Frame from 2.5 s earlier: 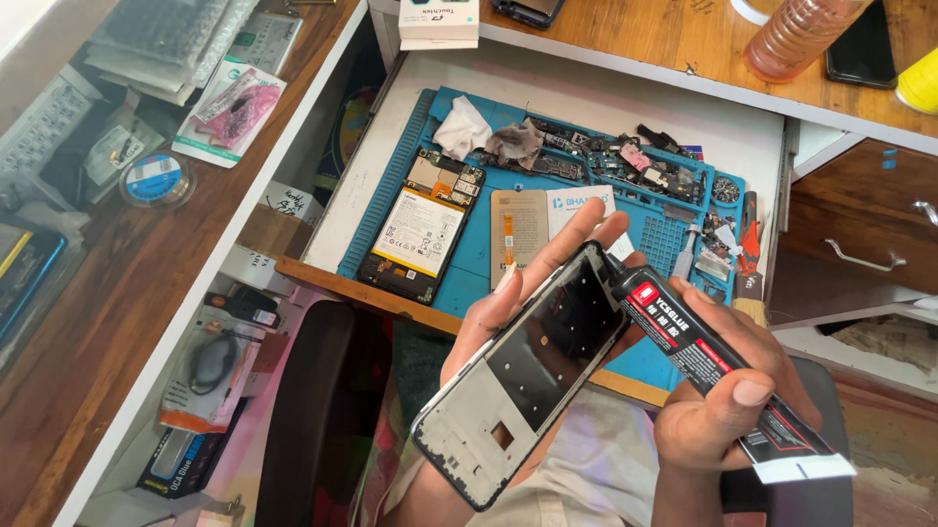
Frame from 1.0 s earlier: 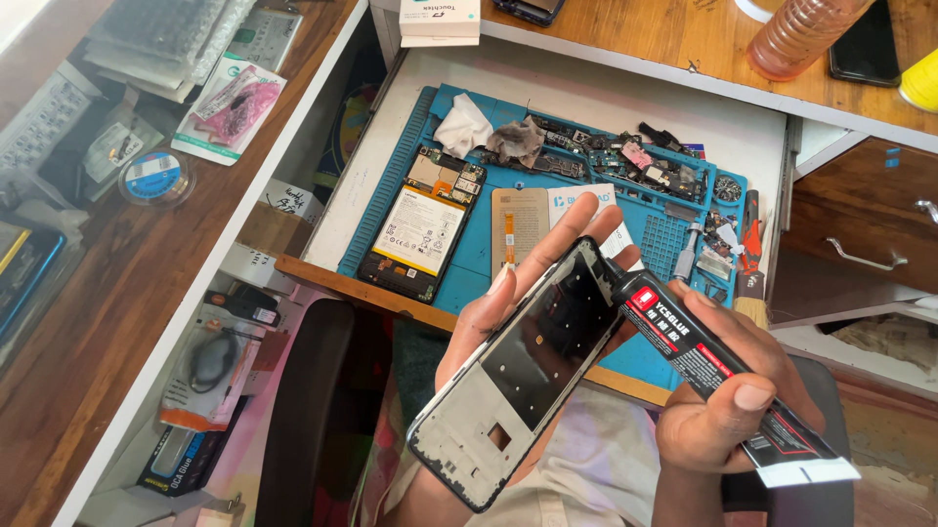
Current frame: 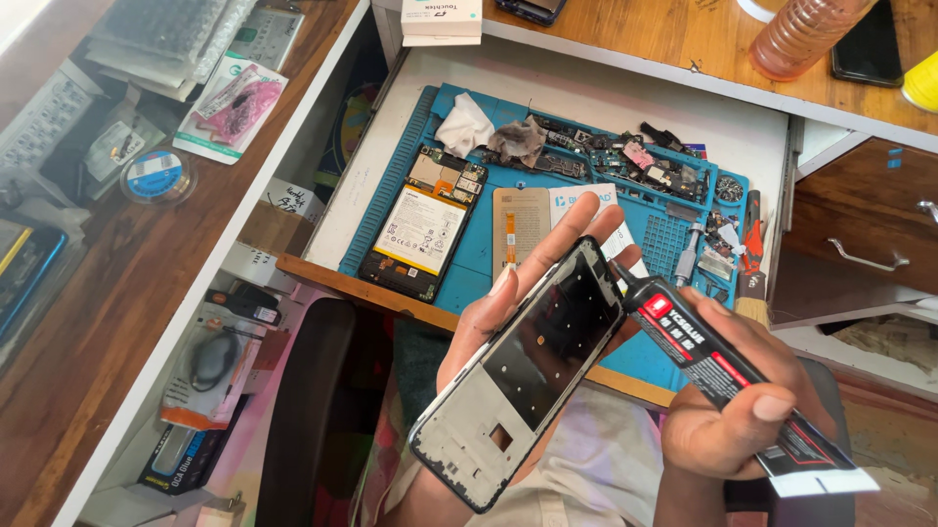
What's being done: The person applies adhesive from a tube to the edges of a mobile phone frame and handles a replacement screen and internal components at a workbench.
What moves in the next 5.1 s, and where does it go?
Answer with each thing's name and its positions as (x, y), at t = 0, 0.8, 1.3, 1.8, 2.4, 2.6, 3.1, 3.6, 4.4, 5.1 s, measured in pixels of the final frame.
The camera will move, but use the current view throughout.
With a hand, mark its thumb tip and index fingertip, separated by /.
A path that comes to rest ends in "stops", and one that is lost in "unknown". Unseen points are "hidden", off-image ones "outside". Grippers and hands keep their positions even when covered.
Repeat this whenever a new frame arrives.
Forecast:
black and red glue tube: (740, 382) (769, 394) (762, 400) (752, 394) (752, 393) (773, 393) (734, 265) (596, 263) (582, 269) (569, 277)
left hand: (500, 268)/(584, 206) (484, 252)/(592, 198) (477, 256)/(598, 198) (482, 259)/(600, 200) (481, 256)/(598, 200) (482, 257)/(596, 202) (488, 254)/(609, 210) (519, 268)/(597, 219) (506, 274)/(588, 218) (498, 279)/(579, 241)
right hand: (772, 391)/(718, 314) (837, 423)/(761, 336) (828, 437)/(757, 346) (804, 419)/(735, 330) (805, 417)/(735, 335) (841, 425)/(762, 343) (778, 271)/(728, 250) (638, 286)/(602, 259) (661, 303)/(609, 273) (607, 357)/(598, 339)

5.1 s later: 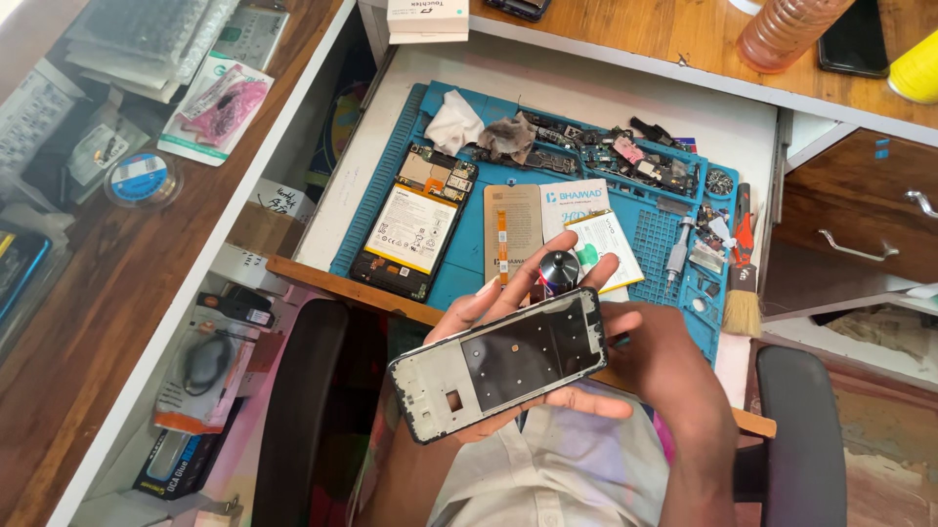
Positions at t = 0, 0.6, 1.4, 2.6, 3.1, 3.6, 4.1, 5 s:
phone frame, black and silver: (498, 365) (499, 374) (522, 391) (529, 408) (519, 387) (432, 266) (427, 263) (409, 259)
black and red glue tube: (560, 272) (556, 276) (589, 296) (596, 316) (628, 301) (674, 325) (685, 304) (647, 250)
small black tube cap: hidden (662, 293) (630, 273) (619, 301) (634, 266) (689, 267) (715, 253) hidden
left hand: (488, 275)/(570, 235) (489, 290)/(564, 230) (532, 317)/(590, 251) (542, 332)/(608, 269) (510, 288)/(623, 267) (394, 199)/(458, 145) (389, 209)/(430, 162) (375, 206)/(426, 169)
right hand: (603, 351)/(594, 333) (668, 301)/(668, 272) (637, 277)/(642, 245) (658, 280)/(648, 251) (636, 353)/(624, 341) (678, 320)/(705, 321) (676, 298)/(726, 281) (512, 233)/(506, 215)

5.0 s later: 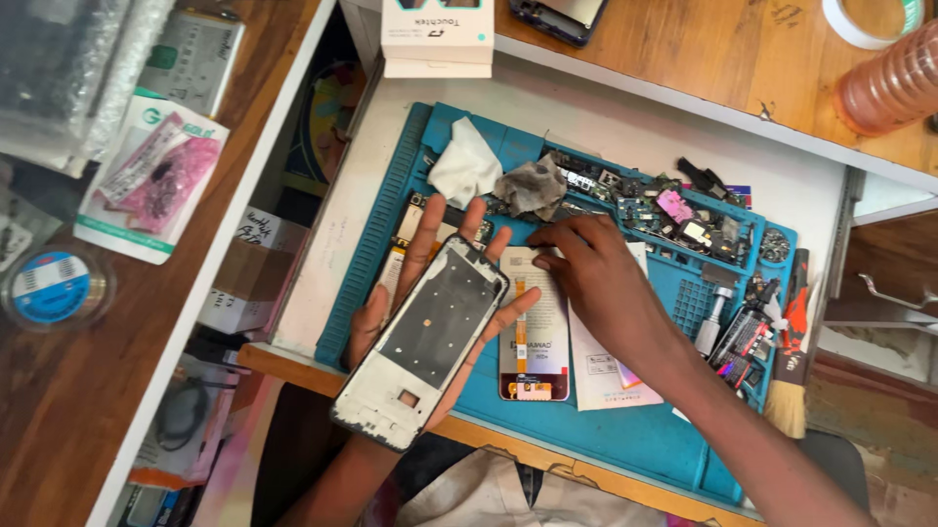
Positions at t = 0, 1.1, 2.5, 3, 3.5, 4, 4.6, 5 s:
left hand: (377, 286)/(441, 196) (369, 277)/(442, 202) (372, 275)/(447, 207) (373, 272)/(448, 209) (374, 276)/(453, 213) stops
right hand: (543, 264)/(537, 242) (549, 267)/(546, 243) (562, 279)/(551, 248) (561, 275)/(552, 255) (557, 276)/(548, 254) (551, 276)/(541, 254) (546, 281)/(530, 253) (581, 247)/(525, 247)

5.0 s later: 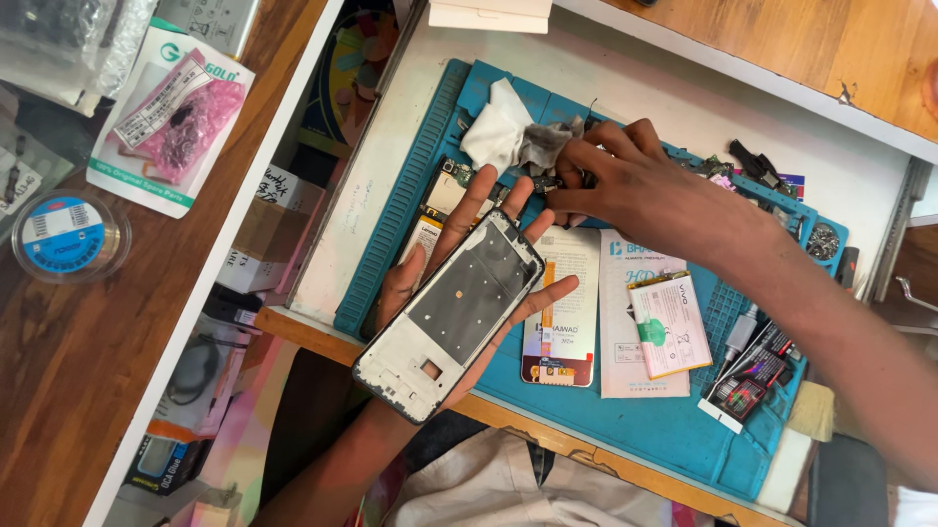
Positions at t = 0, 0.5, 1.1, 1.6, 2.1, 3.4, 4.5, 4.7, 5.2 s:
phone frame, black and silver: (450, 315) (450, 316) (475, 324) (477, 322) (477, 322) (477, 318) (444, 301) (439, 294) (433, 298)
replacement screen with orange flex cable: (561, 307) (561, 307) (561, 307) (561, 307) (561, 307) (561, 307) (561, 307) (561, 307) (581, 323)
left hand: (414, 241)/(488, 174) (414, 242)/(491, 172) (463, 246)/(527, 206) (455, 242)/(528, 207) (456, 239)/(530, 205) (454, 237)/(533, 208) (391, 225)/(477, 170) (381, 217)/(460, 155) (384, 227)/(448, 153)
right hand: (610, 214)/(552, 210) (602, 215)/(554, 212) (598, 222)/(563, 216) (625, 212)/(580, 206) (614, 228)/(582, 220) (592, 228)/(588, 210) (601, 326)/(634, 235) (573, 333)/(597, 220) (594, 337)/(627, 243)

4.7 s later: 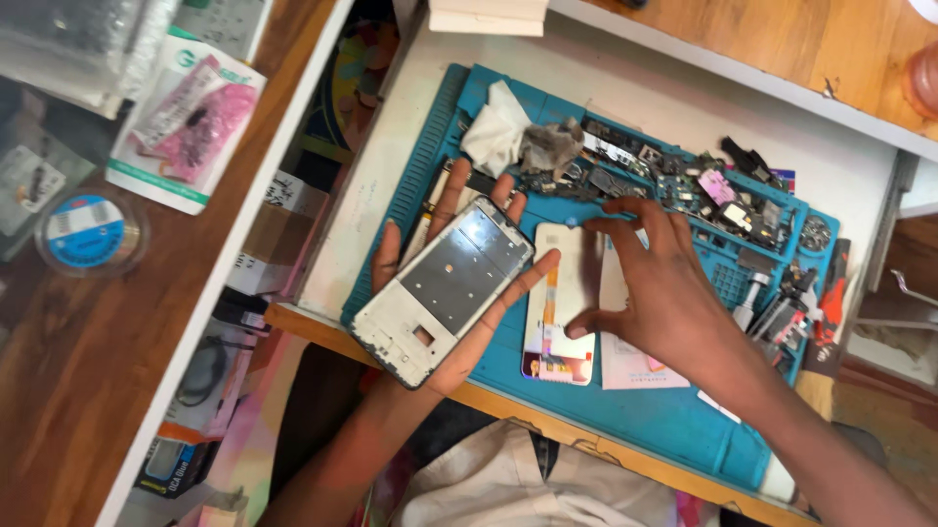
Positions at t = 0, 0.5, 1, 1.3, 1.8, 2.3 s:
phone frame, black and silver: (443, 293) (437, 296) (440, 292) (450, 300) (454, 295) (480, 284)
replacement screen with orange flex cable: (561, 303) (579, 321) (737, 240) (695, 222) (738, 189) (700, 281)
left hand: (388, 219)/(462, 162) (392, 226)/(451, 159) (406, 227)/(453, 181) (413, 228)/(475, 187) (408, 235)/(490, 190) (422, 230)/(496, 200)
right hand: (572, 335)/(592, 225) (592, 338)/(622, 247) (753, 259)/(786, 227) (712, 234)/(733, 211) (757, 213)/(747, 198) (760, 290)/(683, 243)

